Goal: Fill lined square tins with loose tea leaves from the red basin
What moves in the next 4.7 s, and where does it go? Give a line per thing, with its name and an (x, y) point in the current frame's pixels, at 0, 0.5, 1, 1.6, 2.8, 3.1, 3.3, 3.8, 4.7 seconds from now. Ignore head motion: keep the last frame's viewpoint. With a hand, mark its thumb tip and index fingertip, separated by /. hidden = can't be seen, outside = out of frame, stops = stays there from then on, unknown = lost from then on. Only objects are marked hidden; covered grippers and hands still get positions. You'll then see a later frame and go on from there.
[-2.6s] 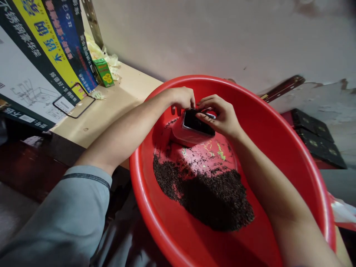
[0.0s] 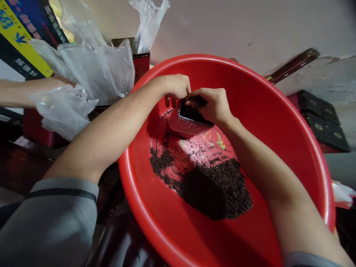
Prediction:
clear plastic liner bag: (195, 113) (197, 111) (199, 113) (196, 114) (192, 122) (193, 119) stops
left hand: (183, 105)/(191, 102) (183, 100)/(189, 103) (181, 100)/(189, 103) (183, 102)/(188, 103) (200, 118)/(206, 118) (198, 110)/(201, 112) (193, 112)/(195, 115) (196, 110)/(200, 121) (190, 108)/(187, 114)
right hand: (187, 102)/(187, 100) (191, 143)/(189, 120) (158, 175)/(154, 156) (155, 157)/(161, 158) (197, 179)/(197, 171) (198, 186)/(192, 173) (201, 189)/(194, 175) (203, 185)/(194, 170) (206, 190)/(197, 175)

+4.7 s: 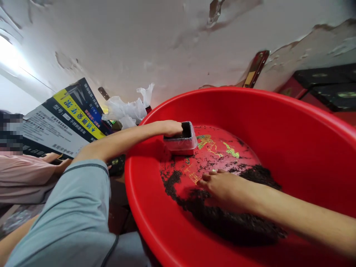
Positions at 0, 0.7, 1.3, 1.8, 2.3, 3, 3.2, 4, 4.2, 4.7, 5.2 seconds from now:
left hand: (174, 133)/(175, 137) (184, 132)/(191, 136) (174, 119)/(179, 119) (171, 119)/(176, 118) (169, 128)/(176, 126) (169, 130)/(175, 131) (176, 137)/(181, 136) (176, 126)/(184, 129) (175, 126)/(183, 127) stops
right hand: (209, 202)/(200, 188) (220, 212)/(198, 193) (216, 219)/(209, 220) (187, 200)/(184, 198) (173, 130)/(171, 127) (177, 132)/(177, 132) (186, 134)/(186, 133) unknown

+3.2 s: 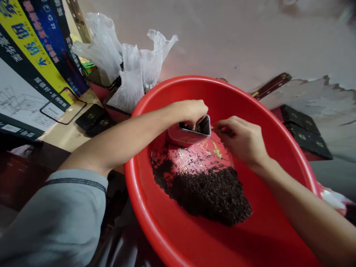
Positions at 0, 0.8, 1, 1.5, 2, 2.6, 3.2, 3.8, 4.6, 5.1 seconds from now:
red square tin: (189, 132) (189, 132) (189, 132) (190, 130) (189, 129) (196, 130) (196, 130) (197, 129) (193, 133) (190, 133)
left hand: (189, 126)/(194, 127) (196, 114)/(201, 120) (194, 112)/(199, 117) (196, 112)/(200, 117) (193, 110)/(199, 114) (197, 106)/(200, 109) (183, 102)/(182, 104) (190, 120)/(192, 120) (200, 127)/(205, 130) (193, 93)/(198, 95)

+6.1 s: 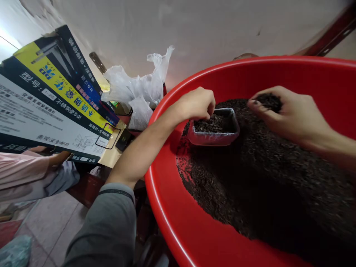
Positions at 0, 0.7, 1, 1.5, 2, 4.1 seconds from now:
red square tin: (214, 129) (214, 130) (211, 130) (206, 129) stops
black tin lid with gold emblem: (123, 140) (123, 140) hidden hidden hidden (96, 124)
left hand: (205, 118)/(211, 117) (223, 120)/(225, 118) (227, 120)/(231, 115) (240, 132)/(230, 101) (241, 135)/(234, 105) (109, 121)/(93, 101)
right hand: (244, 105)/(249, 104) (242, 115)/(251, 105) (247, 140)/(253, 129) (246, 135)/(252, 132) (259, 126)/(262, 127) (287, 130)/(311, 135)

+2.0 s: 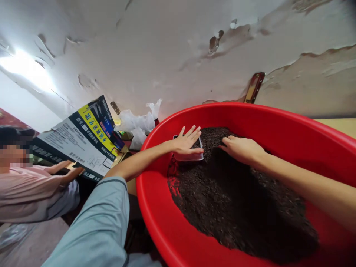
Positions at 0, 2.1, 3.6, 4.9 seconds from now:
black tin lid with gold emblem: hidden (111, 142) (211, 187) (211, 187)
clear plastic liner bag: (189, 150) (189, 150) (187, 139) (185, 136)
left hand: (205, 150)/(202, 131) (120, 140)/(113, 129) (174, 134)/(176, 127) (181, 138)/(185, 136)
right hand: (220, 145)/(225, 146) (232, 146)/(250, 149) (202, 130)/(204, 122) (180, 143)/(179, 134)

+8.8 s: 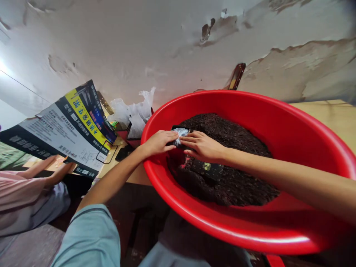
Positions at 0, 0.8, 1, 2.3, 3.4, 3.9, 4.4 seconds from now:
red square tin: (179, 145) (180, 141) (180, 140) (177, 142) (180, 140) (229, 126) (348, 51)
black tin lid with gold emblem: (208, 168) (207, 156) (208, 152) (175, 133) (178, 129) (184, 129) (254, 43)
left hand: (174, 147)/(180, 138) (190, 151)/(178, 137) (184, 141)/(177, 131) (179, 140)/(168, 125) (182, 141)/(178, 118) (191, 145)/(188, 69) unknown
right hand: (185, 152)/(180, 144) (215, 164)/(198, 147) (216, 160)/(200, 141) (178, 143)/(169, 121) (203, 148)/(193, 122) (234, 119)/(210, 109) outside

